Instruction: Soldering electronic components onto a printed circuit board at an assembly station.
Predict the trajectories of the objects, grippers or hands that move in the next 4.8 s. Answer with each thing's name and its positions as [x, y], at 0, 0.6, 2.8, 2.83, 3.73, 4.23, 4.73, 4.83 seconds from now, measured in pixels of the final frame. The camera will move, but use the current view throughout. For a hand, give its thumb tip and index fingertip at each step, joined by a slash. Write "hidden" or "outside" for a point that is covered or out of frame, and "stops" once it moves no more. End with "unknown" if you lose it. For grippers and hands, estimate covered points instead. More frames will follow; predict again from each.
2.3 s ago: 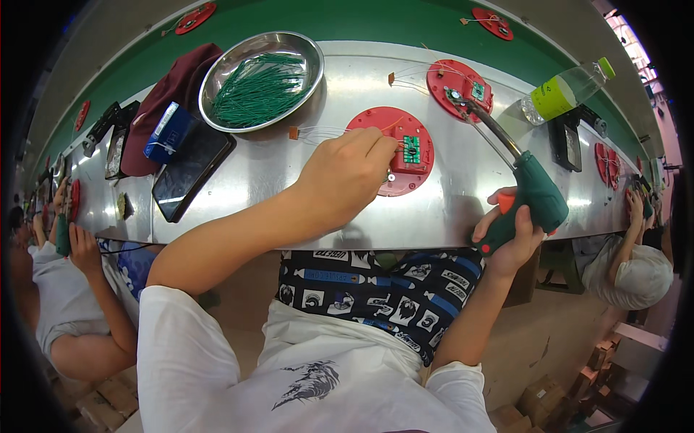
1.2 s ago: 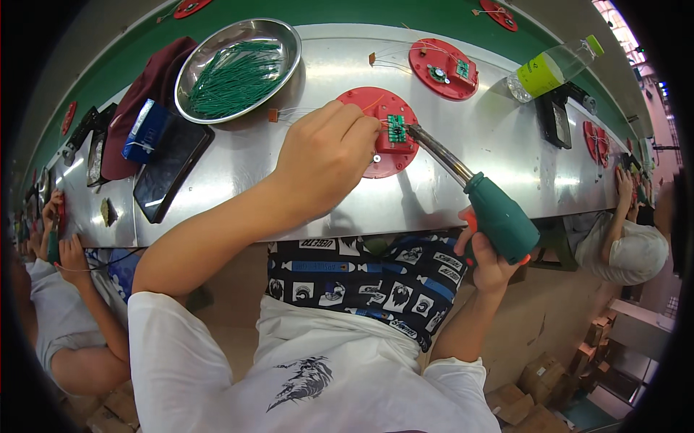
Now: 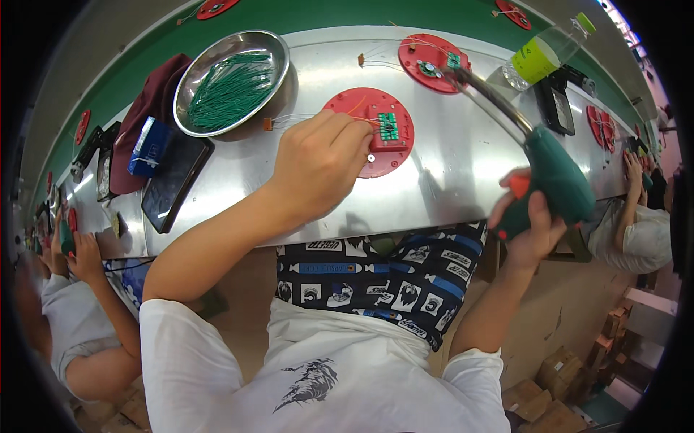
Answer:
green soldering gun: [551, 168] [525, 151] [534, 191] [536, 188] [538, 159] [540, 162] stops
red disc with circuit board: [371, 132] [371, 132] [371, 132] [371, 132] [387, 133] [319, 13] outside outside
left hand: [363, 142]/[365, 134] [358, 143]/[362, 135] [360, 143]/[360, 136] [360, 143]/[360, 137] [351, 133]/[359, 79] [309, 19]/outside outside outside
right hand: [538, 191]/[528, 157] [519, 167]/[503, 144] [522, 219]/[516, 176] [527, 215]/[520, 173] [535, 170]/[512, 158] [531, 172]/[516, 160] stops

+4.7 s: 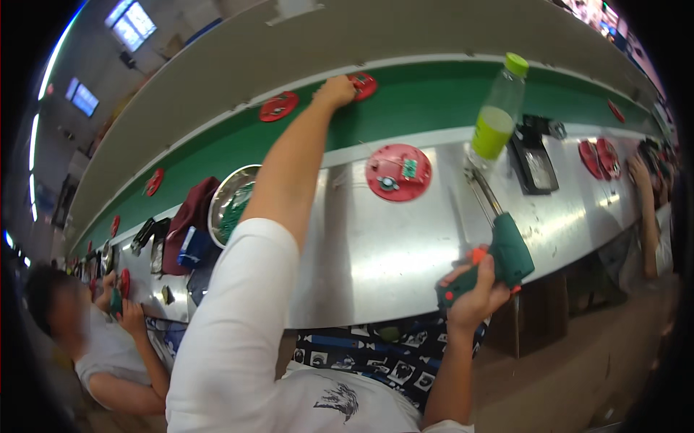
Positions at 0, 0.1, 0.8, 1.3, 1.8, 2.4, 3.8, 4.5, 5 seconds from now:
green soldering gun: [507, 244] [506, 240] [507, 228] [508, 226] [505, 223] [507, 225] [503, 217] [503, 221] [505, 225]
red disc with circuit board: [360, 87] [348, 96] [246, 135] stops
left hand: [346, 85]/[339, 84] [342, 81]/[335, 85] [295, 211]/[283, 209] [246, 202]/[247, 198] [228, 185]/[234, 178] [214, 178]/[221, 169] [247, 177]/[251, 173] [233, 183]/[240, 177] [250, 196]/[253, 193]
right hand: [487, 255]/[481, 246] [487, 252]/[480, 243] [496, 242]/[481, 236] [497, 243]/[483, 236] [497, 241]/[483, 233] [498, 240]/[482, 235] [495, 229]/[481, 229] [492, 234]/[479, 230] [494, 242]/[480, 235]

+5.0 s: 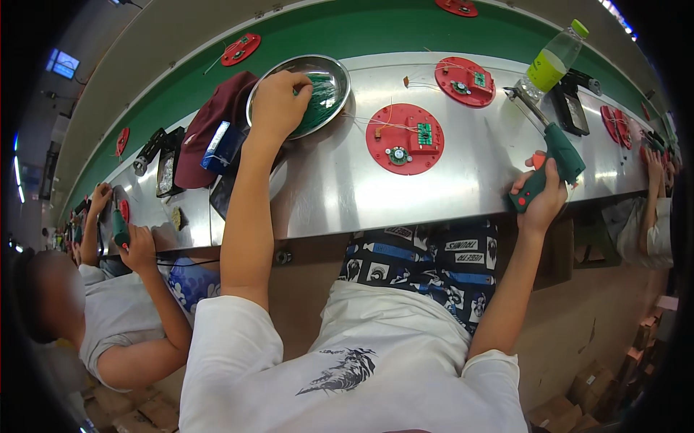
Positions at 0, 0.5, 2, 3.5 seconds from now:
green soldering gun: [561, 148] [562, 156] [510, 201] [529, 195]
thin green wire: hidden [297, 99] [411, 138] [408, 138]
left hand: [307, 87]/[308, 86] [310, 92]/[307, 91] [398, 147]/[399, 142] [394, 147]/[400, 135]
right hand: [552, 159]/[538, 153] [554, 171]/[540, 160] [504, 225]/[499, 199] [517, 218]/[515, 189]

